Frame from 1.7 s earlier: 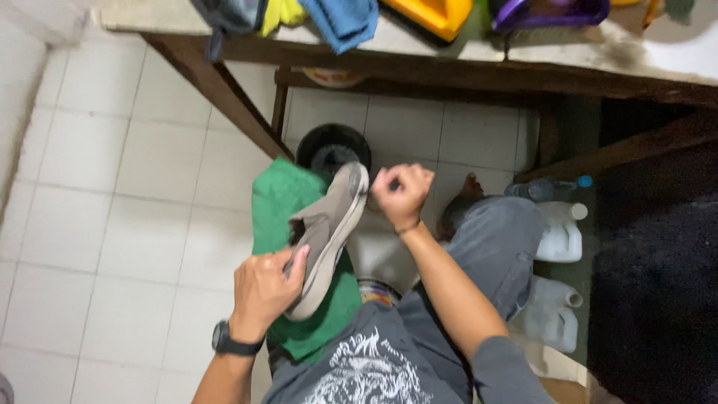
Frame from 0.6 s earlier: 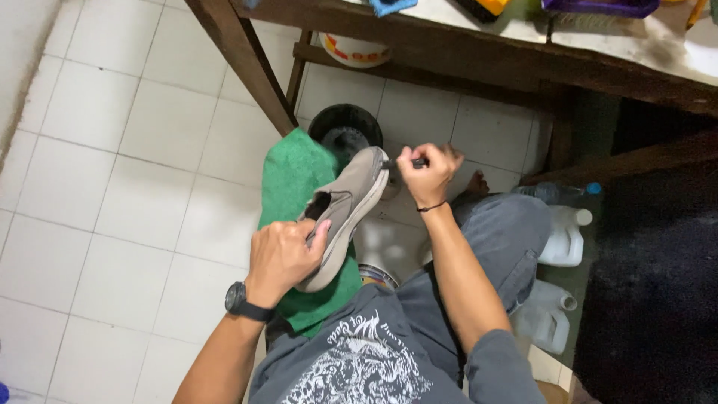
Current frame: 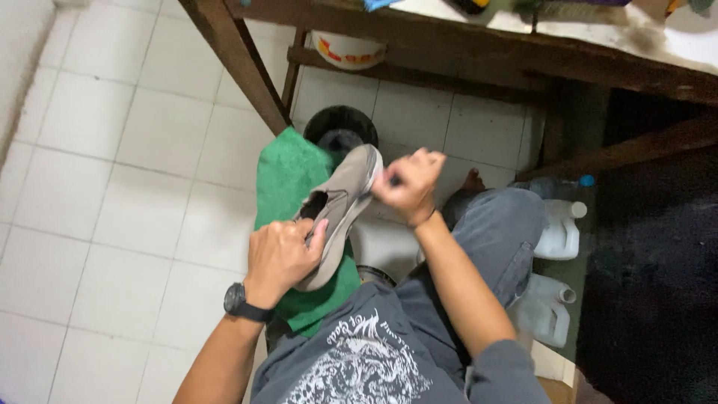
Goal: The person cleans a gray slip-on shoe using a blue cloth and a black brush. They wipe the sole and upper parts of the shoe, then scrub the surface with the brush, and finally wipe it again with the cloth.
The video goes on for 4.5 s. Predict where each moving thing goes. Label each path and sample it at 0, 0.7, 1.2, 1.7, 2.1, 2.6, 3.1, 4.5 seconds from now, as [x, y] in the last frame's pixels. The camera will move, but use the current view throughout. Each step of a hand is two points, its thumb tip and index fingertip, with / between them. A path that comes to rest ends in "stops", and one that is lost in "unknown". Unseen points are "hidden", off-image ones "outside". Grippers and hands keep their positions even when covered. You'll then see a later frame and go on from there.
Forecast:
gray slip-on shoe: [340, 213] [334, 210] [335, 213] [333, 212] [332, 212] [334, 210] [333, 213] [301, 180]
small black brush: [395, 181] [397, 194] [364, 232] [355, 268] [373, 241] [404, 210] outside hidden
blue cloth: [379, 3] [379, 3] [379, 3] [379, 3] [379, 3] [379, 3] [379, 3] [302, 251]
left hand: [325, 227]/[303, 246] [315, 224]/[292, 248] [319, 229]/[291, 251] [318, 225]/[290, 249] [314, 225]/[286, 250] [318, 223]/[293, 247] [319, 214]/[284, 235] [284, 213]/[257, 238]
right hand: [377, 170]/[392, 183] [391, 181]/[398, 195] [339, 227]/[355, 232] [339, 255]/[351, 266] [359, 228]/[367, 242] [386, 192]/[395, 209] outside [304, 249]/[304, 237]

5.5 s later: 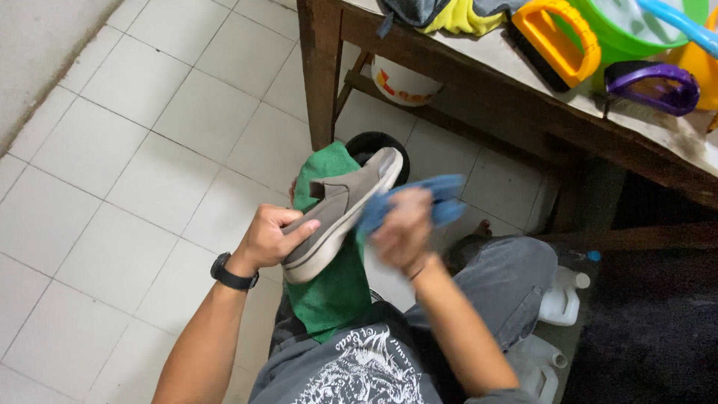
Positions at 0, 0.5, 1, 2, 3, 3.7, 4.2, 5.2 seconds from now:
gray slip-on shoe: [342, 213] [349, 220] [353, 223] [345, 214] [424, 222] [399, 221] [342, 241] [351, 243]
small black brush: hidden outside outside outside outside outside [625, 130] [415, 214]
blue cloth: [413, 204] [398, 154] [397, 169] [474, 48] [450, 69] stops
left hand: [313, 222]/[281, 241] [330, 236]/[297, 245] [335, 239]/[302, 251] [326, 221]/[318, 221] [462, 205]/[456, 168] [456, 191]/[441, 183] [388, 195]/[365, 195] [393, 189]/[368, 206]
right hand: [390, 233]/[387, 234] [389, 182]/[390, 172] [403, 162]/[400, 154] outside outside outside outside [401, 202]/[414, 214]

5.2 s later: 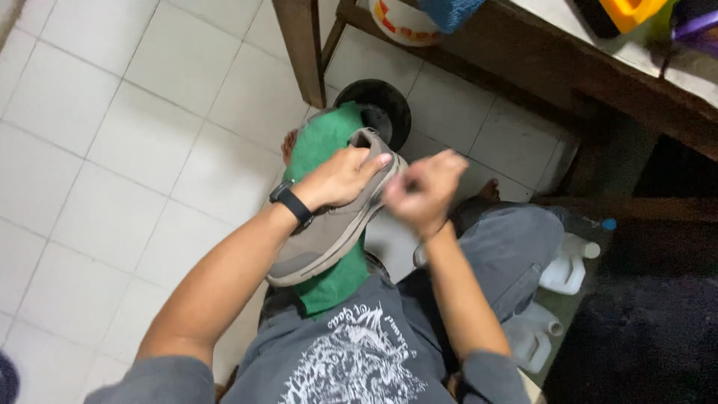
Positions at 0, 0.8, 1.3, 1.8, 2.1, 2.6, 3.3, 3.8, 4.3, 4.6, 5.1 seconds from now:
small black brush: [411, 185] [426, 192] [428, 171] [424, 178] [410, 201] [393, 218] [389, 229] [390, 234] [326, 299] [317, 308] [358, 278]
left hand: [385, 158]/[356, 177] [383, 159]/[359, 181] [375, 160]/[353, 180] [377, 160]/[354, 181] [376, 161]/[352, 183] [372, 158]/[347, 181] [371, 155]/[349, 177] [375, 160]/[353, 182] [382, 166]/[358, 185] stops
right hand: [394, 174]/[408, 188] [415, 173]/[422, 190] [410, 153]/[421, 170] [399, 163]/[412, 177] [396, 177]/[409, 195] [380, 194]/[391, 215] [381, 204]/[386, 223] [386, 208]/[394, 223] [320, 267]/[334, 280] [316, 273]/[330, 286] [369, 247]/[377, 262]

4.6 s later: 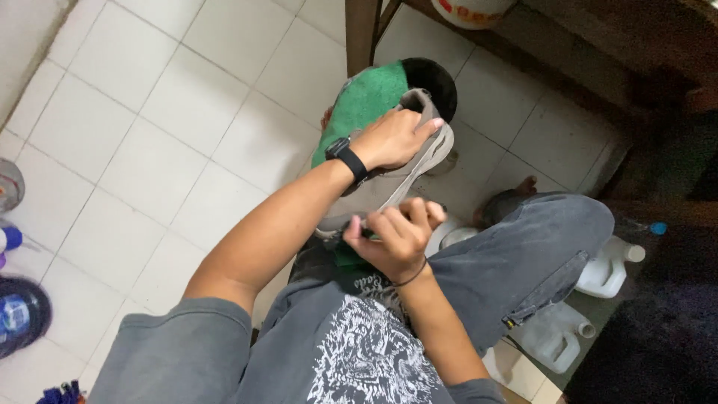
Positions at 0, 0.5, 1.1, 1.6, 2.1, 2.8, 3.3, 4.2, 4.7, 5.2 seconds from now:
gray slip-on shoe: [387, 180] [386, 177] [387, 175] [385, 173] [381, 172] [382, 174] [386, 174] [382, 173] [377, 169] [376, 171]
small black brush: [370, 232] [415, 211] [423, 212] [377, 239] [390, 231] [377, 234] [399, 229] [415, 214] [443, 181] [459, 169]
left hand: [440, 122]/[411, 144] [439, 121]/[412, 142] [438, 119]/[414, 140] [436, 118]/[409, 138] [432, 111]/[395, 124] [430, 116]/[398, 139] [434, 118]/[405, 140] [426, 114]/[398, 137] [420, 110]/[394, 135] [419, 111]/[391, 135]
right hand: [361, 217]/[373, 231] [415, 198]/[424, 212] [421, 198]/[431, 215] [368, 220]/[379, 241] [383, 213]/[395, 225] [372, 215]/[379, 233] [388, 207]/[402, 223] [410, 190]/[410, 212] [440, 162]/[441, 181] [456, 149]/[457, 167]

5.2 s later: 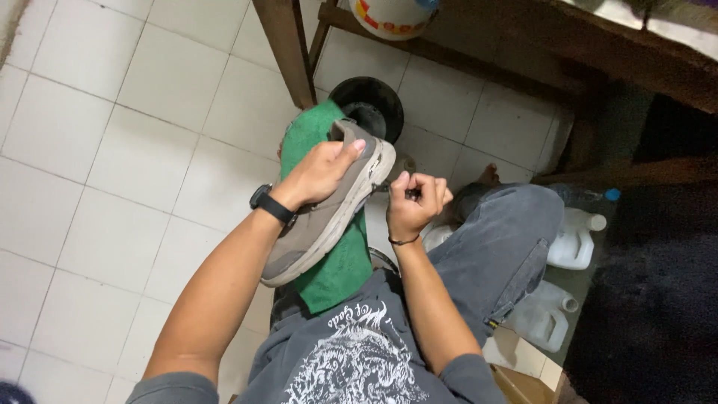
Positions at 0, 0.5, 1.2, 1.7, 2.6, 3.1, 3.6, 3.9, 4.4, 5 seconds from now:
small black brush: [409, 193] [408, 192] [398, 192] [382, 215] [362, 240] [409, 174] [425, 145] [416, 144] [408, 142] [411, 134]
right hand: [403, 174]/[408, 191] [398, 173]/[403, 189] [391, 176]/[400, 193] [369, 198]/[381, 214] [347, 228]/[361, 241] [400, 156]/[406, 173] [413, 130]/[427, 143] [397, 130]/[411, 143] [386, 137]/[399, 142] [392, 128]/[405, 134]

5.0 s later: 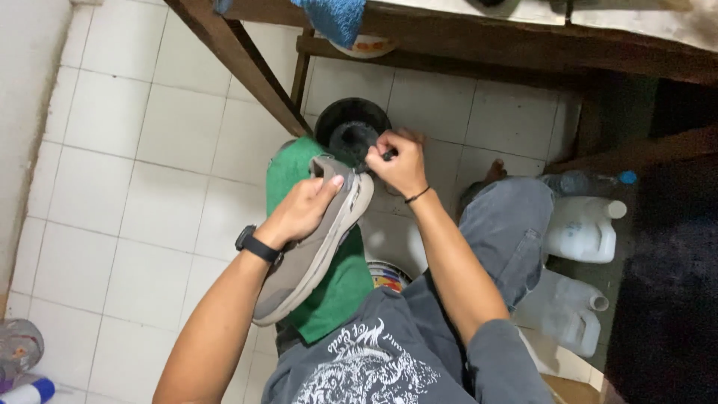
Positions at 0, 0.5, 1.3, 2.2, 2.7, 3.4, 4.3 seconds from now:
small black brush: [385, 156] [392, 161] [390, 194] [393, 180] [391, 195] [390, 182] [376, 205]
right hand: [365, 153]/[378, 157] [377, 154]/[388, 163] [375, 178]/[390, 194] [380, 166]/[391, 180] [376, 178]/[391, 195] [374, 169]/[387, 184] [361, 195]/[370, 207]

